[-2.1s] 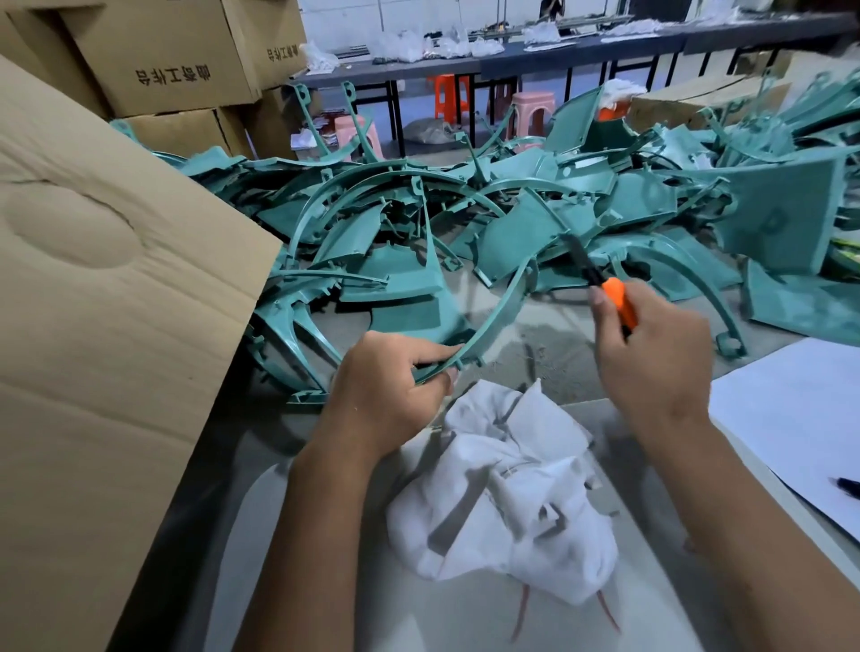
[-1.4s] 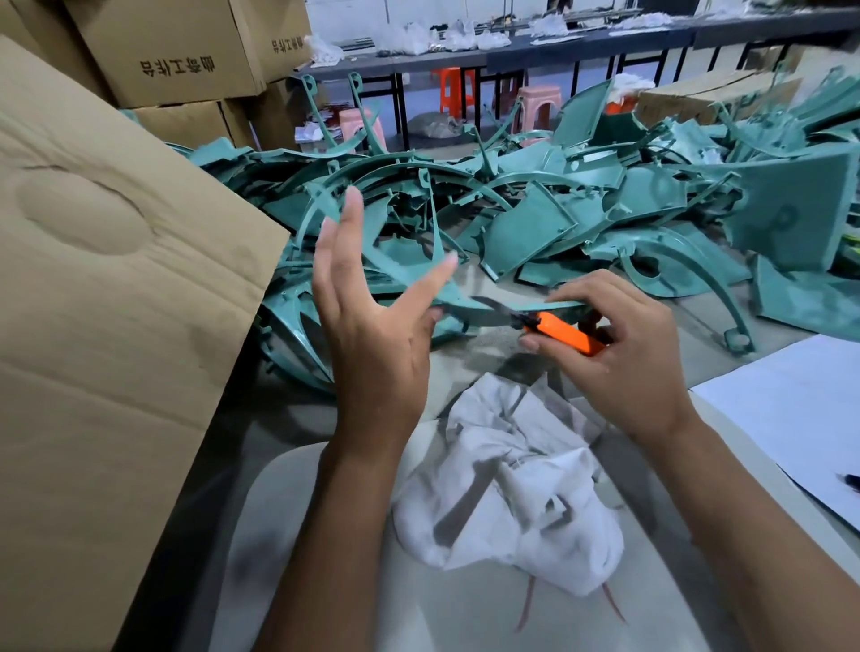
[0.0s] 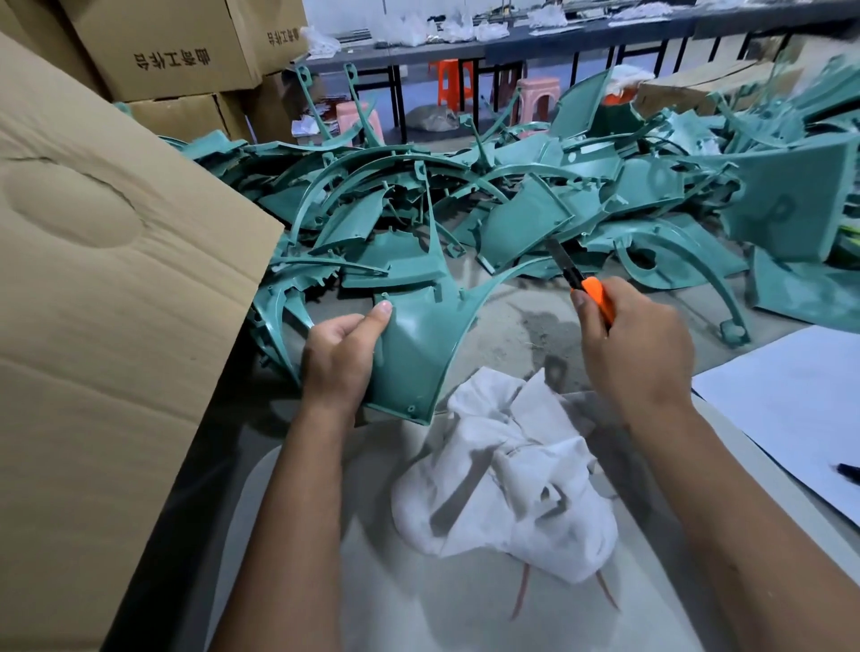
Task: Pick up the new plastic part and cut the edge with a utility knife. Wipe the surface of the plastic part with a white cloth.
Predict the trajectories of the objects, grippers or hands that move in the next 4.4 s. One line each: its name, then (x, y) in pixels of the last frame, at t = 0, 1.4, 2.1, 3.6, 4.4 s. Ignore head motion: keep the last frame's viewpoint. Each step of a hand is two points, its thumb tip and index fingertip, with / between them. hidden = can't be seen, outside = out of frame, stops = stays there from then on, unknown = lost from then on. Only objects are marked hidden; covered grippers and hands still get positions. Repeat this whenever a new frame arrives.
teal plastic part with curved arm: (419, 343) (399, 319) (431, 307) (429, 293) (388, 283)
orange utility knife: (597, 298) (602, 358) stops
white cloth: (505, 473) (503, 499) (502, 332) (639, 292) (668, 264)
left hand: (388, 300)/(379, 351) (360, 292)/(376, 327) (382, 278)/(381, 322) (403, 324)/(407, 301) (358, 287)/(351, 269)
right hand: (583, 286)/(594, 317) (513, 517)/(462, 444) (486, 333)/(479, 340) (652, 253)/(638, 275) (584, 297)/(583, 286)

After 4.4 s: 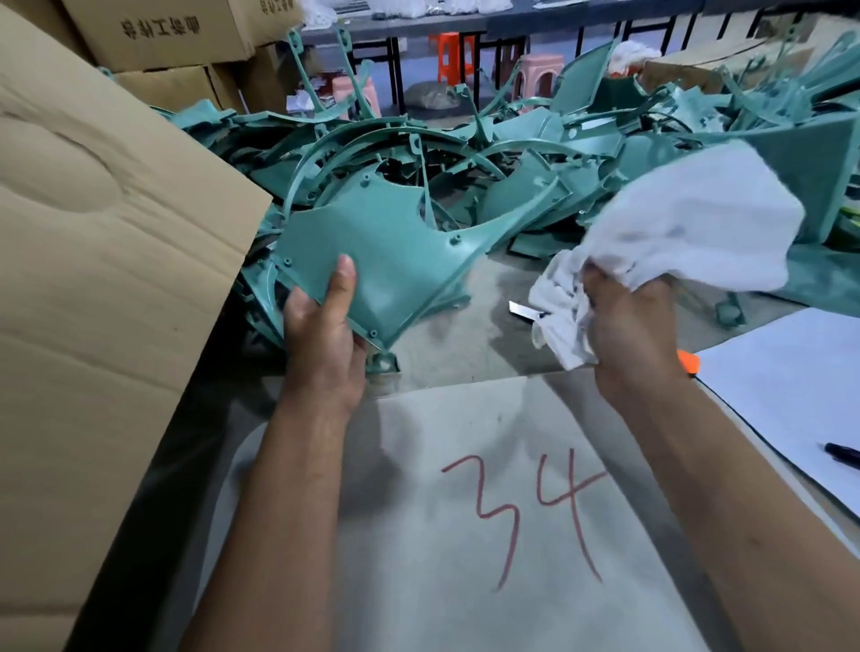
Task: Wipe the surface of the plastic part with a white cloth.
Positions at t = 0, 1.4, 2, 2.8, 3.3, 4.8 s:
teal plastic part with curved arm: (379, 258) (388, 288) (421, 287) (414, 313) (465, 375) (362, 271)
white cloth: (665, 242) (656, 255) (577, 259) (477, 357) (485, 313) (418, 427)
left hand: (348, 261)/(342, 244) (365, 289)/(354, 267) (399, 292)/(395, 270) (380, 285)/(399, 301) (433, 303)/(449, 306) (349, 286)/(359, 311)
right hand: (579, 275)/(577, 263) (620, 248)/(617, 252) (547, 268)/(532, 266) (497, 382)/(464, 387) (461, 330)/(447, 324) (427, 432)/(430, 431)

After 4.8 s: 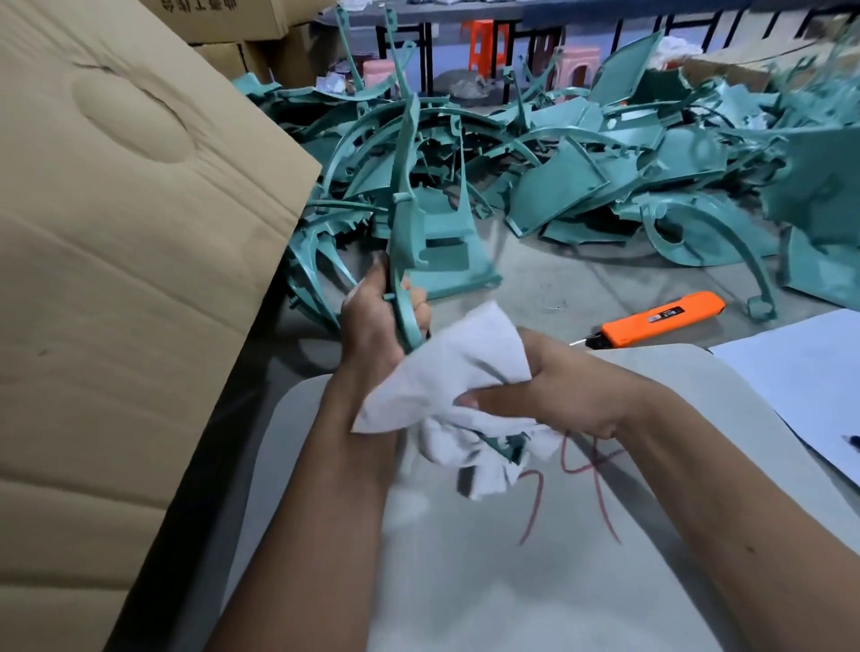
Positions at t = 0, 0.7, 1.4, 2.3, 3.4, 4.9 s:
teal plastic part with curved arm: (406, 242) (373, 254) (454, 249) (524, 255) (483, 274) (529, 384)
white cloth: (454, 390) (494, 320) (470, 342) (535, 297) (646, 239) (535, 282)
left hand: (391, 256)/(402, 279) (364, 264)/(368, 287) (468, 244)/(466, 282) (479, 296)/(494, 302) (457, 284)/(460, 293) (510, 357)/(518, 332)
right hand: (463, 394)/(464, 395) (503, 290)/(501, 320) (468, 356)/(461, 360) (522, 327)/(538, 334) (649, 224)/(619, 232) (521, 278)/(500, 298)

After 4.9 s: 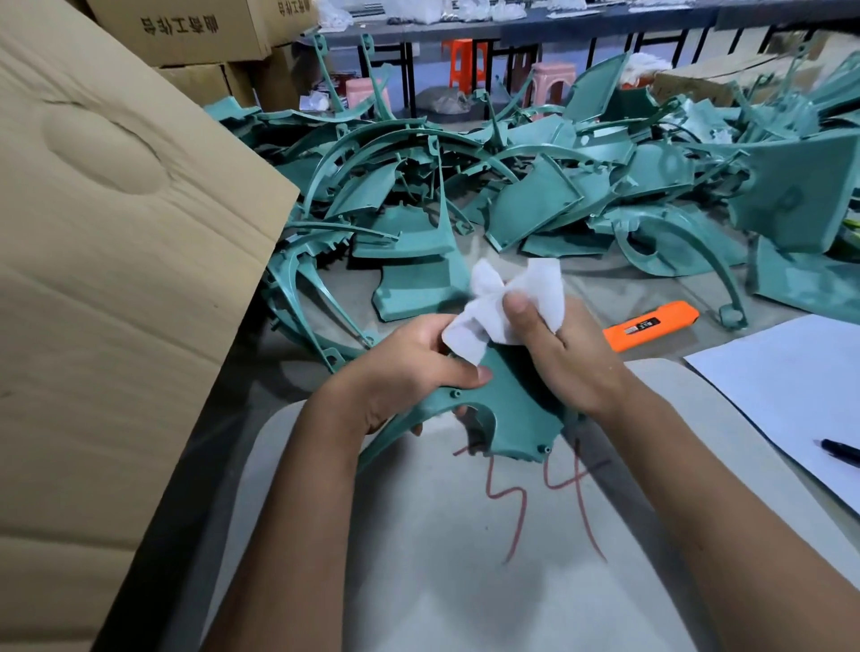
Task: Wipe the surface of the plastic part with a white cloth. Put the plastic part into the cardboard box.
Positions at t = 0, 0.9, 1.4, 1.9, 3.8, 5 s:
teal plastic part with curved arm: (511, 401) (525, 396) (511, 381) (447, 299) hidden hidden
white cloth: (504, 307) (537, 282) (528, 304) (601, 275) (572, 455) (572, 455)
left hand: (490, 375)/(498, 349) (489, 385)/(501, 365) (474, 366)/(488, 343) (412, 308)/(427, 280) outside (527, 276)/(547, 253)
right hand: (498, 296)/(478, 317) (542, 282)/(560, 322) (520, 301)/(533, 327) (610, 257)/(620, 256) outside (554, 263)/(533, 278)

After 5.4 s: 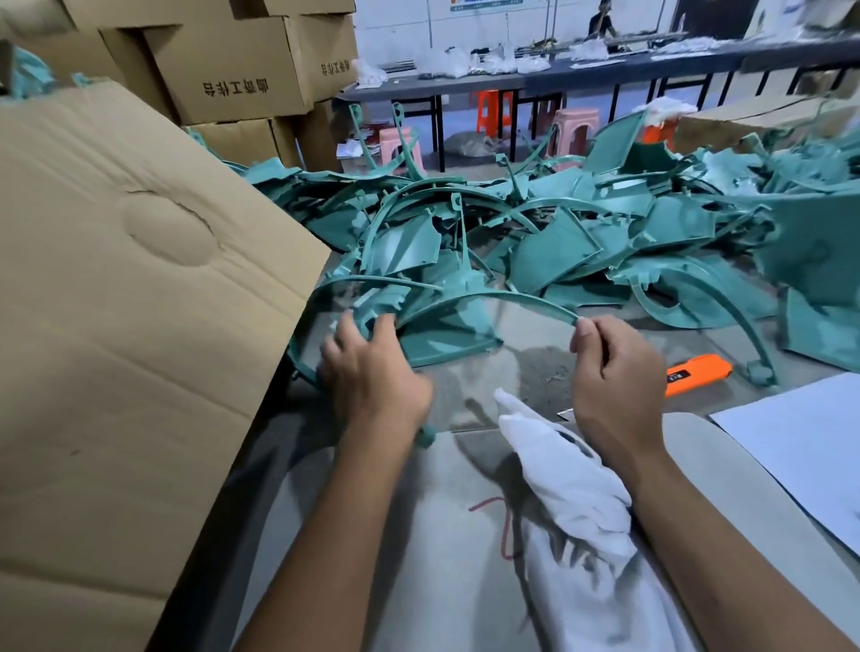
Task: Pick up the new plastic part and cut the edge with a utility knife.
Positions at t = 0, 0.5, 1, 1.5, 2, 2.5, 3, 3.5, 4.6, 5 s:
orange utility knife: (676, 378) (676, 378) (676, 378) (607, 376) (593, 342) (554, 329) (527, 339) (545, 362) (570, 345) (582, 333)
teal plastic part with curved arm: (396, 320) (362, 269) (446, 301) (435, 336) (425, 334) (455, 342) (441, 335) (435, 353) (479, 357) (484, 343)
left hand: (401, 369)/(390, 314) (379, 323)/(357, 283) (450, 290)/(460, 287) (420, 331)/(423, 348) (417, 372)/(419, 332) (407, 315)/(408, 312) (423, 343)/(415, 345) (410, 368)/(405, 366) (429, 341)/(432, 326) (476, 350)/(456, 376)
right hand: (591, 319)/(581, 354) (656, 315)/(628, 345) (580, 320)/(551, 355) (611, 384)/(583, 365) (596, 346)/(616, 344) (549, 335)/(549, 330) (537, 342)/(518, 321) (553, 362)/(536, 354) (545, 328)/(539, 337) (553, 328)/(555, 340)

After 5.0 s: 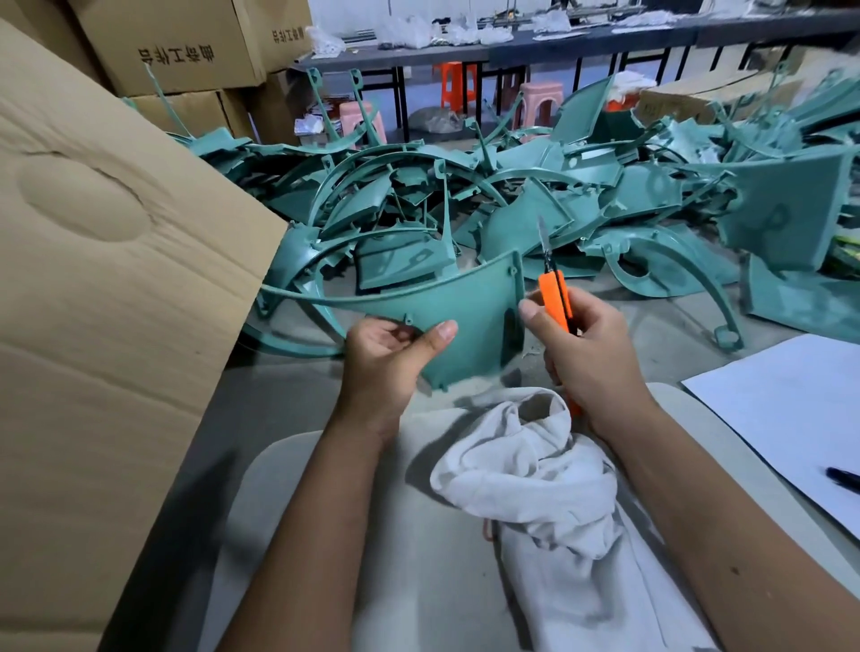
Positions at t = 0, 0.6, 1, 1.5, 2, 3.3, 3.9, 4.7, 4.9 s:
orange utility knife: (558, 304) (534, 309) (547, 301) (546, 291) (541, 296) (534, 299) (543, 363) (526, 308) (522, 311)
teal plastic part with curved arm: (457, 320) (450, 311) (463, 321) (458, 317) (457, 315) (463, 319) (451, 316) (481, 328) (478, 328)
left hand: (448, 327)/(429, 356) (448, 337)/(442, 323) (456, 353)/(429, 350) (453, 355)/(435, 356) (455, 348)/(430, 349) (462, 344)/(461, 309) (444, 343)/(438, 321) (480, 352)/(479, 288) (480, 351)/(481, 286)
right hand: (527, 301)/(530, 313) (530, 299)/(524, 321) (550, 291)/(535, 314) (546, 293)/(543, 302) (542, 301)/(543, 306) (541, 297)/(527, 313) (537, 336)/(534, 364) (532, 298)/(523, 323) (524, 301)/(518, 327)

